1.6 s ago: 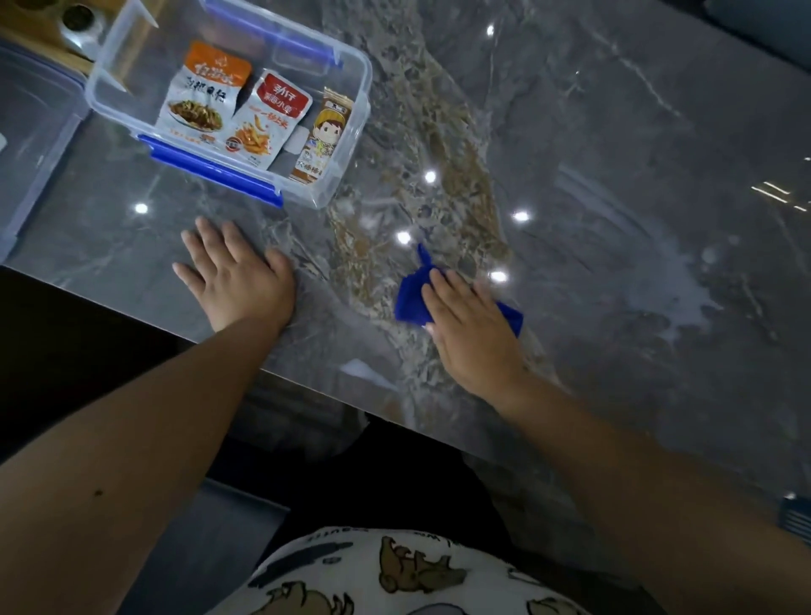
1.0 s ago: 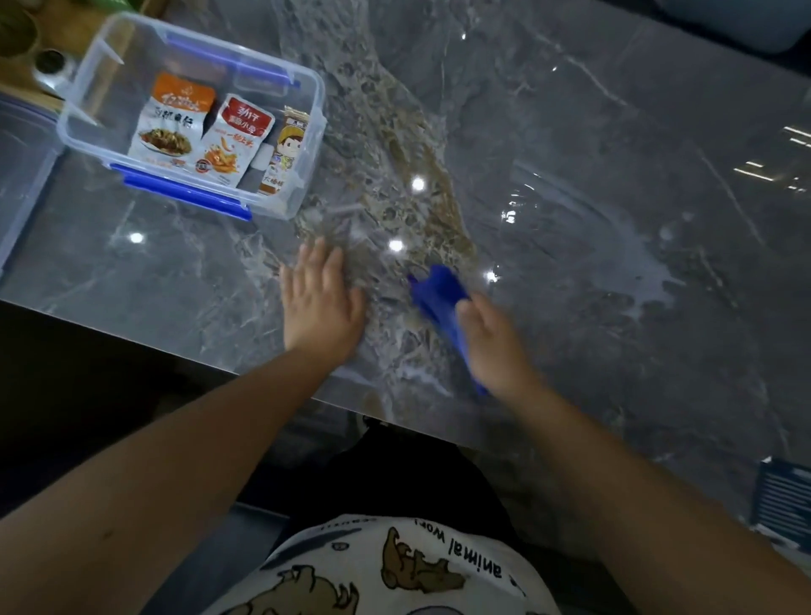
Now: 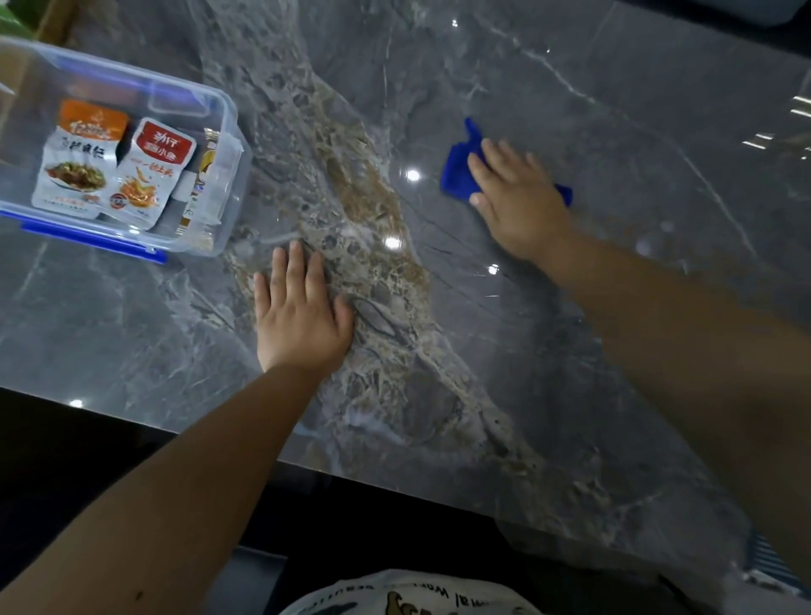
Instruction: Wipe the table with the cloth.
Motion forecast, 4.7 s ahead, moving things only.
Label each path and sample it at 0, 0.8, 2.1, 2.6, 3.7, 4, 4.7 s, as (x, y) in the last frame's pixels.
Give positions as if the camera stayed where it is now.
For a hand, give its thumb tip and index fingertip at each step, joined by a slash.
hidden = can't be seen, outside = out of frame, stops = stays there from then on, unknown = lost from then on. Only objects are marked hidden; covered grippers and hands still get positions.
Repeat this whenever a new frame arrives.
blue cloth: (492, 180) (449, 404) (609, 161) (573, 302) (624, 368) (704, 218) (626, 394)
left hand: (338, 291)/(309, 254) (337, 295)/(308, 252) (448, 298)/(426, 252) (449, 296)/(427, 250) (515, 316)/(513, 292) (518, 318)/(515, 279) (518, 316)/(516, 276)
right hand: (477, 196)/(477, 160) (429, 428)/(426, 388) (591, 171)/(595, 138) (557, 322)/(550, 287) (624, 353)/(625, 321) (708, 222)/(712, 190) (605, 408)/(609, 366)

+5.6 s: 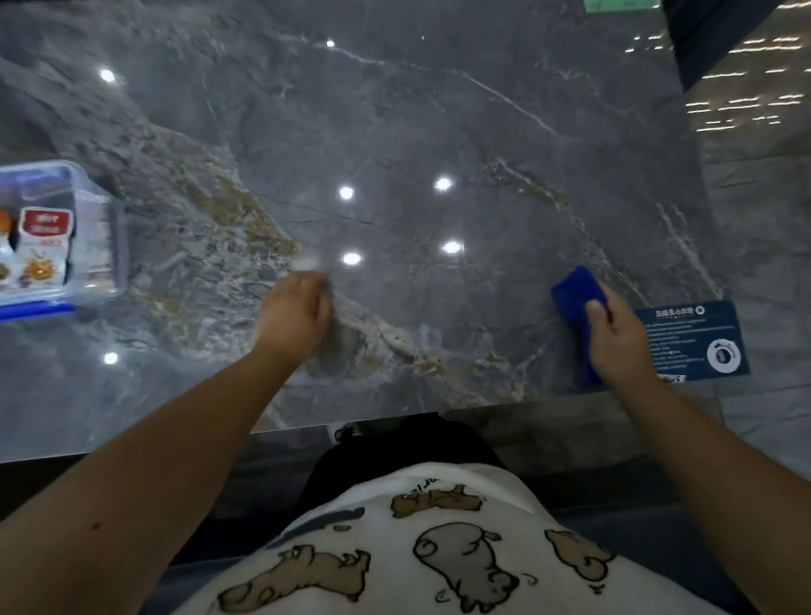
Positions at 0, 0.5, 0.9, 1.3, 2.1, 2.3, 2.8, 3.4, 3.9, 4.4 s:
blue cloth: (583, 314) (533, 328) (375, 363) (383, 354) (212, 383) (223, 388) (247, 371) (168, 411) (261, 399) (494, 338)
left hand: (322, 295)/(321, 283) (118, 385)/(115, 359) (103, 390)/(90, 362) (100, 389)/(90, 359) (100, 390)/(88, 360) (98, 390)/(88, 360) (101, 391)/(90, 361) (70, 392)/(56, 364) (65, 398)/(58, 365) (61, 400)/(53, 368)
right hand: (592, 301)/(592, 283) (513, 325)/(537, 300) (350, 370)/(367, 336) (381, 361)/(390, 328) (223, 404)/(215, 363) (230, 390)/(232, 359) (250, 392)/(253, 355) (184, 423)/(159, 396) (263, 417)/(251, 382) (494, 359)/(511, 339)

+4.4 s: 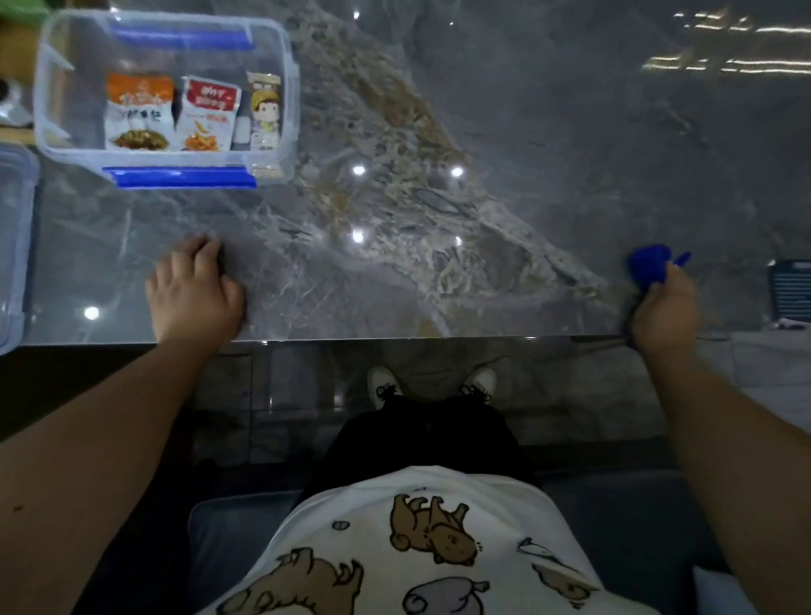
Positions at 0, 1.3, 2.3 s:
blue cloth: (651, 270) (763, 278) (722, 179)
left hand: (228, 281)/(212, 249) (744, 251)/(733, 244) (682, 216)/(681, 199)
right hand: (655, 288)/(667, 273) (795, 271)/(783, 275) (772, 218)/(755, 200)

